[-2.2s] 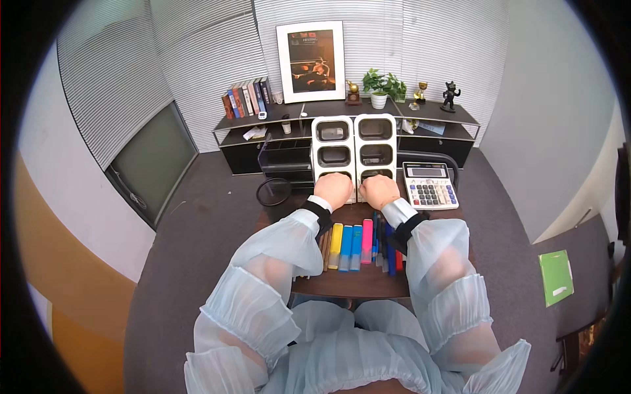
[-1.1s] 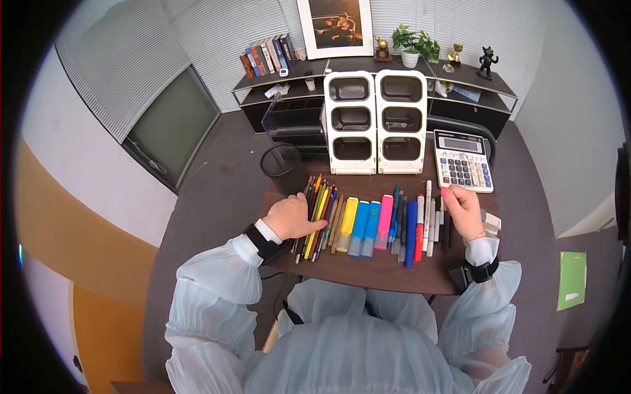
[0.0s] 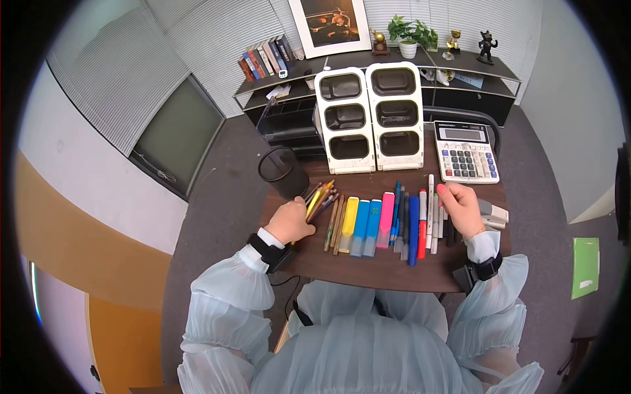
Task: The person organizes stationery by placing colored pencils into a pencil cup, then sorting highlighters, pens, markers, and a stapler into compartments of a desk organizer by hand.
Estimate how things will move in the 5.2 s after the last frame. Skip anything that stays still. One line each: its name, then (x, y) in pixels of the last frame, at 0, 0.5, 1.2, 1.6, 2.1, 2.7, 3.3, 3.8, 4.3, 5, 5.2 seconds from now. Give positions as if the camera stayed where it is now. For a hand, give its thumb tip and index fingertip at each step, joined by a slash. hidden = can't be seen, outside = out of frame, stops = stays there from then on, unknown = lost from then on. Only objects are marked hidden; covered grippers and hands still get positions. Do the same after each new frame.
bunch of colored pencils: (312, 207) (277, 198) (276, 209) (268, 205) (267, 208) (267, 210) (265, 205) (279, 204) (213, 173) (260, 132) (265, 140)
left hand: (309, 227)/(298, 210) (297, 204)/(285, 189) (300, 209)/(283, 192) (287, 201)/(270, 188) (282, 199)/(265, 185) (285, 201)/(268, 193) (284, 196)/(267, 184) (295, 203)/(281, 189) (215, 154)/(199, 148) (272, 122)/(263, 119) (276, 128)/(268, 124)

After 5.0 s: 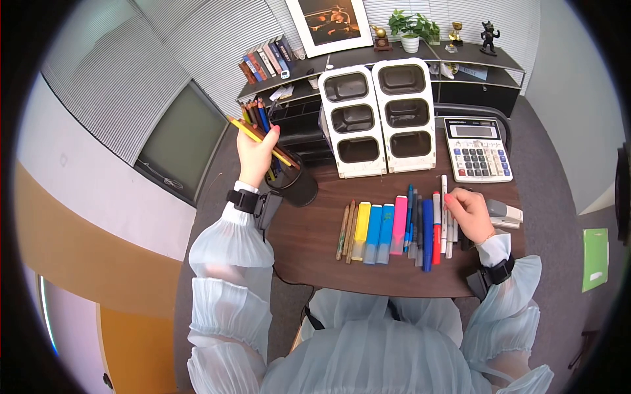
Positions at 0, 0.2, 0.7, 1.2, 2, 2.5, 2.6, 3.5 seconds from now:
bunch of colored pencils: (263, 140) (269, 147) (268, 163) (273, 168) stops
bunch of brown pencils: (347, 230) (347, 230) (347, 230) (347, 230) (344, 230) (328, 209) (332, 199) (338, 85)
left hand: (276, 129)/(266, 126) (281, 134)/(272, 130) (279, 156)/(270, 150) (270, 167)/(265, 159) (347, 233)/(335, 214) (332, 216)/(327, 208) (340, 201)/(336, 197) (348, 75)/(336, 63)

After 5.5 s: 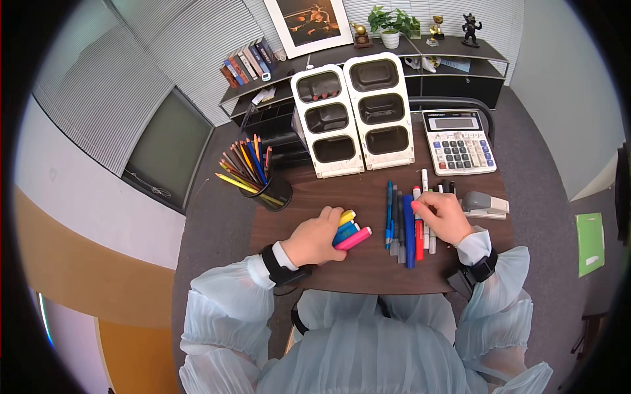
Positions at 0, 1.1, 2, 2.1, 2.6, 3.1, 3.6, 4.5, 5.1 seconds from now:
bunch of highlighters: (345, 232) (357, 189) (357, 184) (355, 150) (355, 74) (362, 79) stops
bunch of blue and gray pens: (394, 221) (394, 221) (394, 221) (394, 221) (394, 221) (394, 221) (394, 221) (394, 227) (390, 151)
left hand: (344, 254)/(338, 214) (368, 206)/(355, 173) (364, 206)/(346, 163) (360, 197)/(341, 160) (363, 195)/(358, 177) (361, 195)/(358, 181) (358, 191)/(356, 180) (353, 187)/(353, 182) (330, 171)/(337, 171)
right hand: (415, 206)/(419, 209) (365, 210)/(354, 161) (345, 183)/(343, 167) (357, 143)/(356, 125) (357, 88)/(347, 75) (364, 92)/(356, 74) (384, 189)/(369, 183) (386, 214)/(382, 209) (398, 178)/(396, 170)

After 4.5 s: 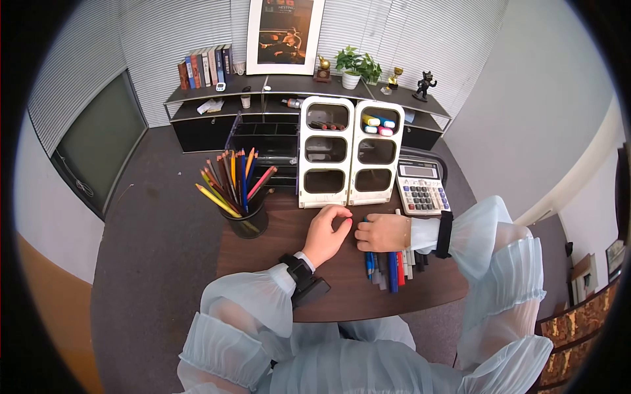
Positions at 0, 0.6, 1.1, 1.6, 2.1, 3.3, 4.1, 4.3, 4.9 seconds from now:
bunch of blue and gray pens: (375, 258) (380, 190) (383, 174) (380, 166) (382, 164) (373, 159) stops
bunch of blue, red and white markers: (400, 263) (400, 263) (400, 263) (400, 263) (400, 263) (400, 263) (379, 261) (374, 266) (360, 238)
left hand: (349, 221)/(348, 215) (329, 203)/(332, 203) (335, 207)/(337, 207) (341, 211)/(342, 211) (343, 213)/(344, 213) (346, 216)/(347, 216) (346, 215)/(347, 217) (343, 213)/(346, 215) (324, 197)/(339, 210)
right hand: (372, 246)/(367, 242) (391, 215)/(387, 208) (391, 158)/(371, 174) (394, 151)/(371, 159) (403, 166)/(398, 158) (413, 234)/(395, 229) (389, 247)/(376, 238) (381, 249)/(377, 244) (374, 258)/(372, 259)

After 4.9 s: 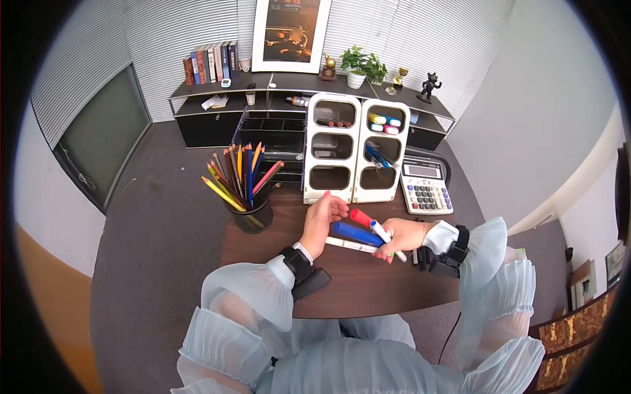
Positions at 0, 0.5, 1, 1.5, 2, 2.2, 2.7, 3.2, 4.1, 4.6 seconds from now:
bunch of blue, red and white markers: (365, 234) (354, 223) (349, 231) (352, 237) (347, 181) (340, 174) (339, 167) (340, 168) (333, 160) (331, 154)
left hand: (329, 194)/(344, 206) (322, 197)/(328, 182) (324, 195)/(339, 189) (328, 196)/(346, 190) (320, 194)/(345, 198) (311, 195)/(338, 193) (352, 215)/(332, 184) (360, 216)/(324, 181) (341, 180)/(314, 166) (318, 177)/(322, 172)
right hand: (378, 255)/(376, 256) (354, 246)/(341, 245) (340, 241)/(331, 244) (344, 237)/(337, 239) (337, 173)/(328, 176) (333, 163)/(323, 167) (353, 141)/(321, 150) (353, 150)/(319, 159) (350, 150)/(316, 155) (363, 165)/(334, 173)

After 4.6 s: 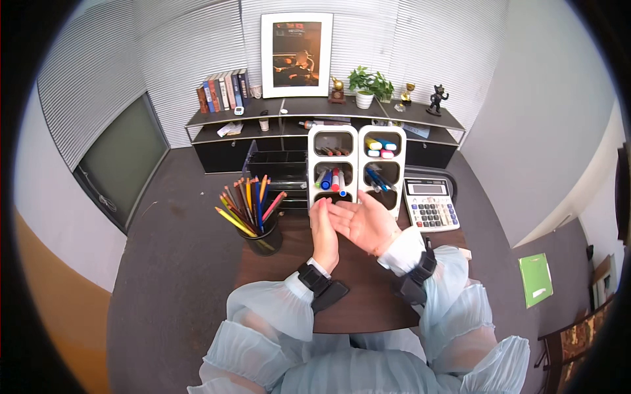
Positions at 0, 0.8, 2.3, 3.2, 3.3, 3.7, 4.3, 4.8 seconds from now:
bunch of black-capped markers: (413, 254) (413, 254) (328, 223) (321, 224) (322, 224) (316, 224) (324, 218) (331, 211)
left hand: (319, 204)/(324, 199) (351, 242)/(358, 245) (318, 232)/(330, 225) (308, 231)/(329, 225) (309, 231)/(330, 226) (302, 231)/(329, 225) (310, 226)/(331, 225) (349, 233)/(340, 226)
right hand: (359, 191)/(333, 200) (426, 241)/(434, 229) (328, 237)/(318, 229) (320, 234)/(308, 227) (321, 234)/(308, 227) (316, 232)/(303, 226) (327, 230)/(316, 218) (345, 223)/(335, 204)

